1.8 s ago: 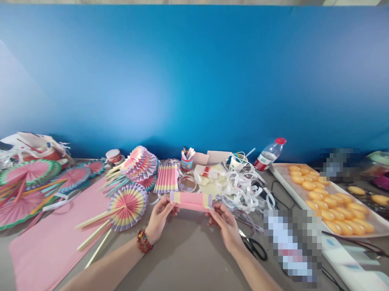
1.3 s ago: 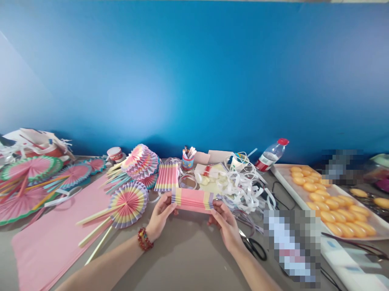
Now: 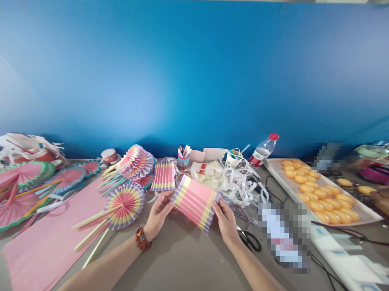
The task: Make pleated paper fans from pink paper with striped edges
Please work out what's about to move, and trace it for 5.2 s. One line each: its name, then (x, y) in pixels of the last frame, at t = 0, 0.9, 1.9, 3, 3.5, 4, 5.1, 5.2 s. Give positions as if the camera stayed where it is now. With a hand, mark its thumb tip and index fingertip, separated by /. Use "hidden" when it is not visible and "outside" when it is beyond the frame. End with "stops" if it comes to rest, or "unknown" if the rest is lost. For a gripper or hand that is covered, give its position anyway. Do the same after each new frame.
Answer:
pleated pink paper with yellow and purple striped edges: (194, 202) (190, 206) (195, 219) (192, 217) (187, 217) (185, 214) (196, 203) (196, 202)
left hand: (174, 202)/(175, 192) (180, 209)/(183, 205) (186, 218)/(190, 216) (188, 218)/(190, 215) (187, 218)/(188, 214) (183, 214)/(185, 214) (181, 213)/(181, 213) (181, 212)/(182, 212)
right hand: (213, 202)/(209, 197) (197, 217)/(198, 216) (195, 220)/(189, 215) (194, 222)/(196, 210) (192, 225)/(188, 221) (194, 223)/(191, 221) (218, 202)/(215, 202) (219, 202)/(217, 202)

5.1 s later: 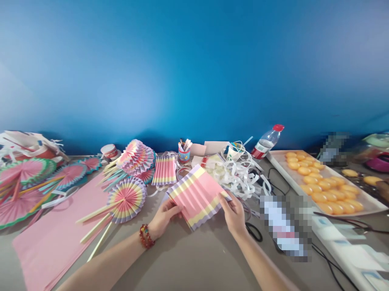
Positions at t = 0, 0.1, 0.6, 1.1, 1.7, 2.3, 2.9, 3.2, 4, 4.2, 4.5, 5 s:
pleated pink paper with yellow and purple striped edges: (197, 196) (198, 196) (202, 195) (203, 196) (207, 203) (205, 204) (197, 195) (182, 212) (181, 214) stops
left hand: (183, 206)/(183, 206) (183, 206)/(183, 206) (183, 207)/(182, 207) (187, 214)/(186, 216) (189, 220)/(189, 224) (185, 208)/(189, 209) (179, 205)/(180, 213) (164, 231)/(164, 217) (165, 238)/(167, 242) (165, 239)/(166, 240) (160, 238)/(163, 237) (159, 240)/(162, 239)
right hand: (219, 196)/(217, 196) (221, 195)/(219, 196) (227, 190)/(226, 191) (229, 188)/(229, 191) (230, 187)/(229, 188) (229, 187)/(225, 188) (212, 205)/(211, 183) (208, 214)/(207, 193) (201, 240)/(201, 245) (200, 239)/(203, 243) (202, 237)/(204, 243) (205, 237)/(204, 242)

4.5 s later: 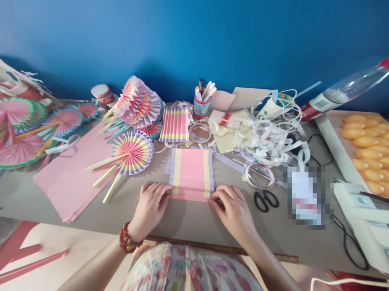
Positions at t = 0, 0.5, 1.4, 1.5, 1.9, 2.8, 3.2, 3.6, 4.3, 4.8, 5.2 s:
pleated pink paper with yellow and purple striped edges: (191, 175) (191, 175) (192, 176) (191, 177) (191, 178) (191, 172) (195, 172) (195, 168) (197, 170) (195, 166) (201, 170)
left hand: (169, 193)/(172, 192) (168, 194)/(171, 194) (168, 199)/(172, 200) (168, 200)/(171, 202) (165, 202)/(170, 205) (173, 193)/(176, 191) (178, 188)/(181, 187) (180, 179)/(181, 182) (180, 180)/(181, 182) (182, 172)/(185, 172) (183, 177)/(187, 178)
right hand: (213, 198)/(215, 202) (216, 198)/(215, 202) (214, 205)/(210, 207) (213, 206)/(209, 209) (214, 207)/(210, 210) (211, 195)/(206, 186) (210, 190)/(210, 194) (209, 187)/(207, 178) (212, 185)/(209, 187) (212, 177)/(209, 177) (221, 185)/(218, 188)

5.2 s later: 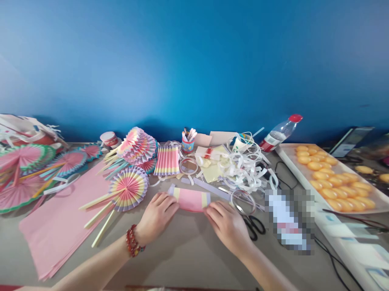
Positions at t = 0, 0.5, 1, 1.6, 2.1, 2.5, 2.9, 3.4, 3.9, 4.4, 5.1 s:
pleated pink paper with yellow and purple striped edges: (190, 200) (191, 221) (191, 221) (190, 220) (191, 221) (190, 221) (190, 220) (191, 222) (193, 226) (192, 235) (190, 224)
left hand: (175, 208)/(179, 208) (174, 228)/(176, 229) (172, 224)/(174, 225) (173, 219)/(173, 227) (173, 220)/(173, 226) (173, 222)/(173, 226) (175, 223)/(173, 227) (176, 224)/(181, 212) (174, 221)/(174, 225) (169, 234)/(175, 231) (170, 222)/(168, 227)
right hand: (209, 212)/(207, 216) (210, 232)/(207, 235) (210, 228)/(209, 232) (209, 224)/(210, 227) (214, 225)/(211, 228) (214, 225)/(210, 227) (210, 227)/(207, 227) (210, 227)/(206, 219) (212, 226)/(209, 232) (214, 236)/(205, 237) (208, 225)/(210, 229)

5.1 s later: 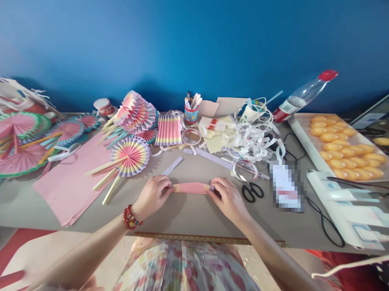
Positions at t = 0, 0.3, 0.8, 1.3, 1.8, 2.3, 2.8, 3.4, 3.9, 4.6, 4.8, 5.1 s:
left hand: (173, 187)/(171, 191) (173, 186)/(170, 191) (174, 186)/(169, 191) (174, 186)/(169, 191) (174, 186)/(169, 191) (173, 187)/(169, 191) (173, 187)/(169, 191) (170, 187)/(183, 183) (171, 190)/(190, 189) (189, 224)/(197, 190) (188, 226)/(197, 190) (189, 227)/(198, 191)
right hand: (209, 189)/(211, 193) (209, 189)/(212, 192) (209, 189)/(213, 192) (209, 190)/(214, 192) (209, 190)/(213, 192) (209, 190)/(213, 192) (210, 189)/(214, 192) (212, 190)/(207, 185) (209, 191)/(198, 189) (211, 194)/(197, 189) (209, 201)/(198, 188) (210, 210)/(202, 190)

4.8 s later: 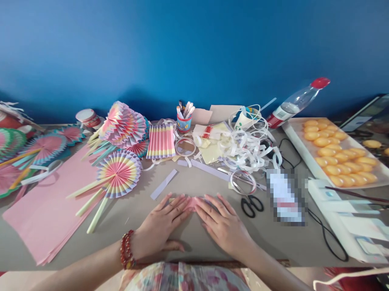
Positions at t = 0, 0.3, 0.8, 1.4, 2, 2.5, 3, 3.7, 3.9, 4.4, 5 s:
left hand: (186, 253)/(194, 209) (186, 254)/(195, 210) (173, 244)/(178, 206) (172, 210)/(177, 206) (178, 223)/(176, 213) (172, 216)/(175, 216) (172, 209)/(175, 209) (169, 200)/(172, 205) stops
right hand: (207, 220)/(195, 207) (209, 230)/(200, 208) (209, 229)/(199, 209) (206, 210)/(200, 208) (206, 211)/(203, 211) (208, 215)/(204, 214) (207, 211)/(207, 212) (201, 200)/(205, 204) stops

